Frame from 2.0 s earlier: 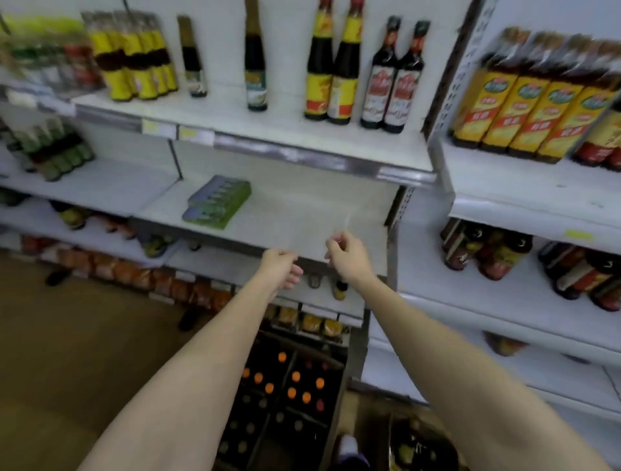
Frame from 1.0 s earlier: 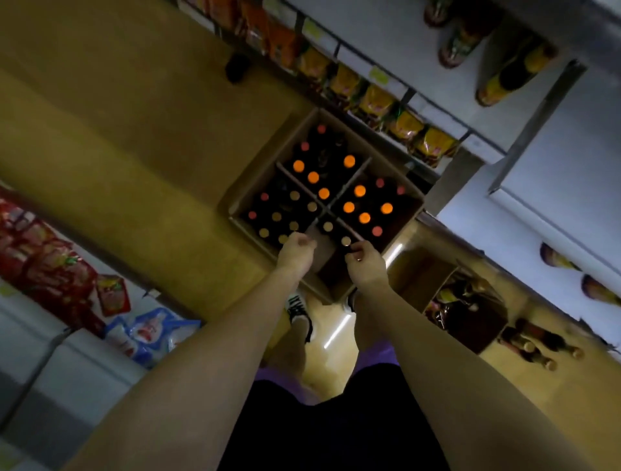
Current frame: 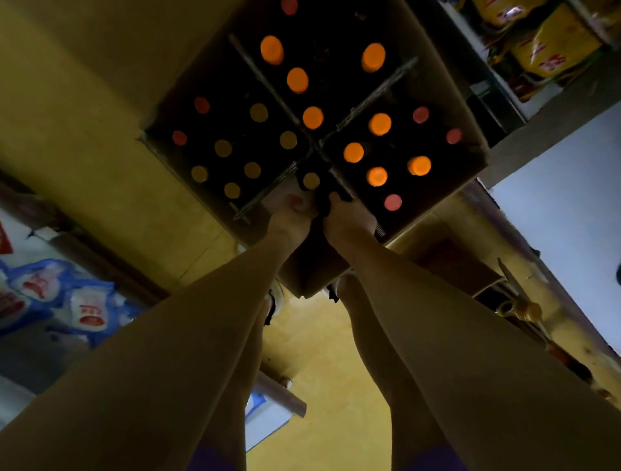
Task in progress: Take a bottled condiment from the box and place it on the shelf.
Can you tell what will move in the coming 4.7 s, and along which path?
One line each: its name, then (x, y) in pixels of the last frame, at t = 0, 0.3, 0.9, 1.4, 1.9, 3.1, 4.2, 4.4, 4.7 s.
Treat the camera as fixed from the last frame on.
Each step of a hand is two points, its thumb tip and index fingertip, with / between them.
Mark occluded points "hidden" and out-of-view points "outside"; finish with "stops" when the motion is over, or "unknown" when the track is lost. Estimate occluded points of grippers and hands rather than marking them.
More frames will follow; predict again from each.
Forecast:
left hand: (311, 211)/(299, 202) (313, 211)/(303, 204) (309, 226)/(305, 214) unknown
right hand: (338, 217)/(335, 193) (336, 213)/(329, 204) (343, 244)/(342, 229) unknown

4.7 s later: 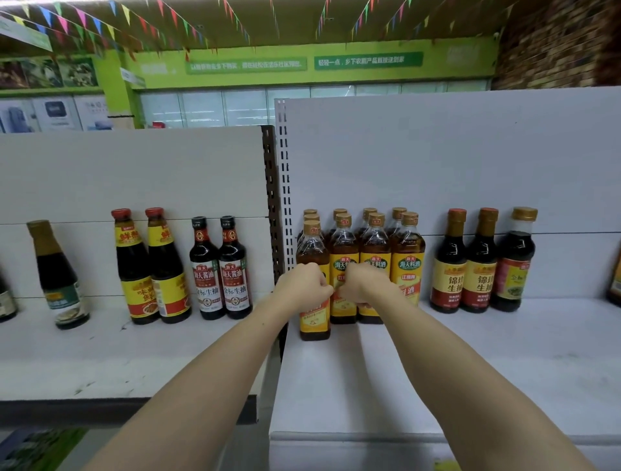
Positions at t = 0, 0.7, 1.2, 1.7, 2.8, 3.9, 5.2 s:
left hand: (325, 286)/(314, 297) (326, 285)/(317, 300) (334, 256)/(320, 278) (319, 236)/(312, 238) (136, 370)/(135, 389) outside outside
right hand: (344, 285)/(351, 285) (379, 284)/(393, 295) (377, 259)/(389, 271) (346, 258)/(352, 250) (172, 376)/(174, 380) outside outside

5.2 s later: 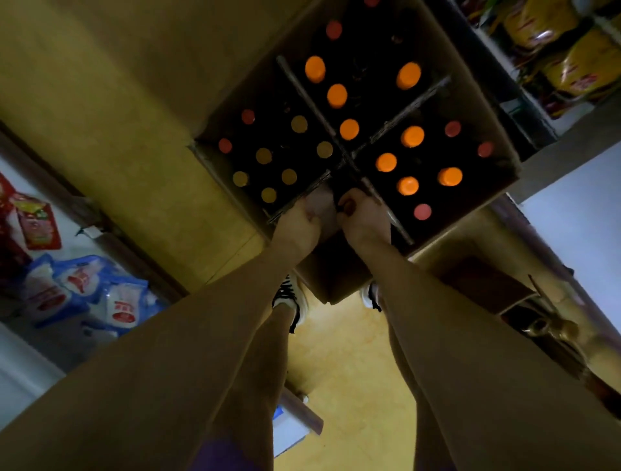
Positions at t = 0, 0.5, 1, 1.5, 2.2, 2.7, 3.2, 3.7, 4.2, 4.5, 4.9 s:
yellow-label cooking wine bottle: (345, 206) (363, 259) hidden hidden hidden hidden hidden hidden hidden hidden hidden
left hand: (312, 218)/(311, 215) (313, 263)/(311, 185) unknown
right hand: (346, 216)/(341, 206) (367, 252)/(359, 229) unknown

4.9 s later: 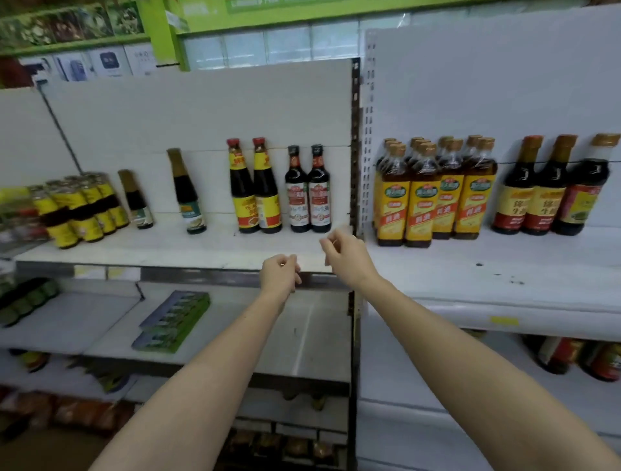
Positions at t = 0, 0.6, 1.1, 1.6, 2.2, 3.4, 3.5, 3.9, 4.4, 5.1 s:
yellow-label cooking wine bottle: outside outside outside outside outside outside outside outside (146, 367) (233, 260)
left hand: (291, 257)/(298, 272) (197, 427)/(202, 431) outside outside outside outside outside outside (176, 374)/(181, 337) (256, 258)/(245, 234)
right hand: (323, 239)/(325, 250) (224, 405)/(229, 414) outside outside outside outside outside outside (163, 330)/(154, 323) (234, 295)/(255, 279)

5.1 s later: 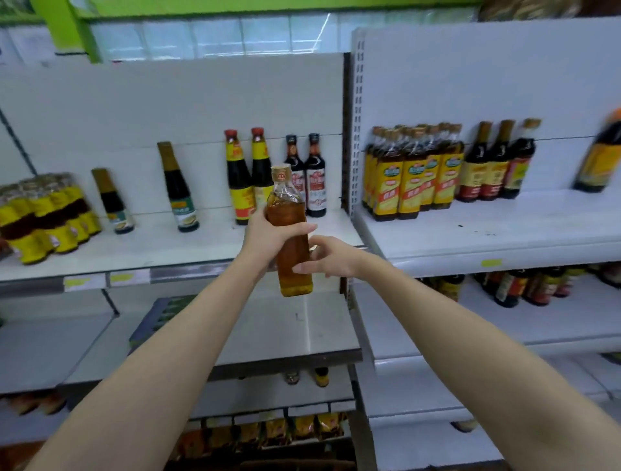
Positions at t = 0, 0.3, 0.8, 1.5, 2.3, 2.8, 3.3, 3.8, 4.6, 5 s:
yellow-label cooking wine bottle: (290, 235) (364, 202) (433, 191) (459, 180) (439, 172) (441, 171) (441, 169) (449, 168) hidden hidden
left hand: (316, 229)/(294, 211) (394, 203)/(371, 182) (459, 188)/(430, 165) (432, 191)/(432, 200) (410, 213)/(408, 196) (403, 213)/(404, 195) (402, 214)/(409, 193) (387, 215)/(390, 207) (234, 444)/outside outside
right hand: (292, 268)/(299, 254) (356, 238)/(356, 213) (422, 219)/(426, 196) (444, 205)/(453, 194) (440, 200)/(445, 189) (434, 209)/(435, 195) (433, 209)/(435, 195) (410, 209)/(411, 206) (275, 422)/(291, 429) outside

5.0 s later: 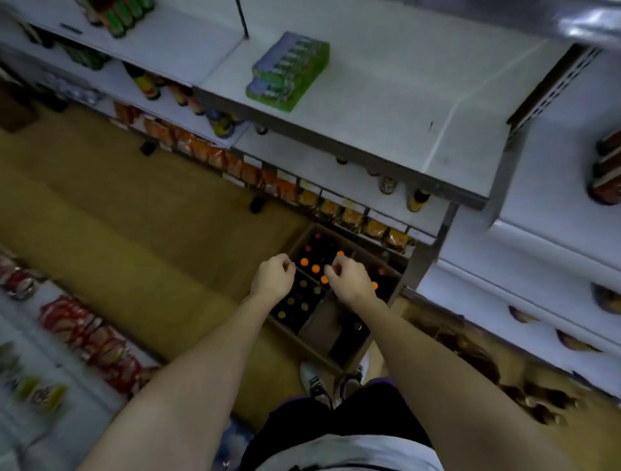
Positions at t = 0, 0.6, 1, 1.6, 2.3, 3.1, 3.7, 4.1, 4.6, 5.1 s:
yellow-label cooking wine bottle: (290, 301) (290, 301) (290, 301) (290, 301) (290, 301) (289, 297) (287, 278) (315, 250) (379, 175) (615, 64)
left hand: (291, 262)/(291, 272) (307, 256)/(304, 259) (299, 259)/(297, 261) (283, 267)/(280, 267) (285, 274)/(288, 274) (287, 280)/(288, 278) (292, 268)/(296, 267) (300, 263)/(340, 256) (391, 197)/(416, 183) outside
right hand: (326, 266)/(333, 277) (328, 271)/(334, 271) (307, 294)/(314, 298) (284, 299)/(288, 302) (285, 296)/(290, 300) (284, 297)/(289, 297) (287, 279)/(284, 283) (312, 235)/(313, 244) (408, 169)/(468, 163) (522, 108)/(577, 107)

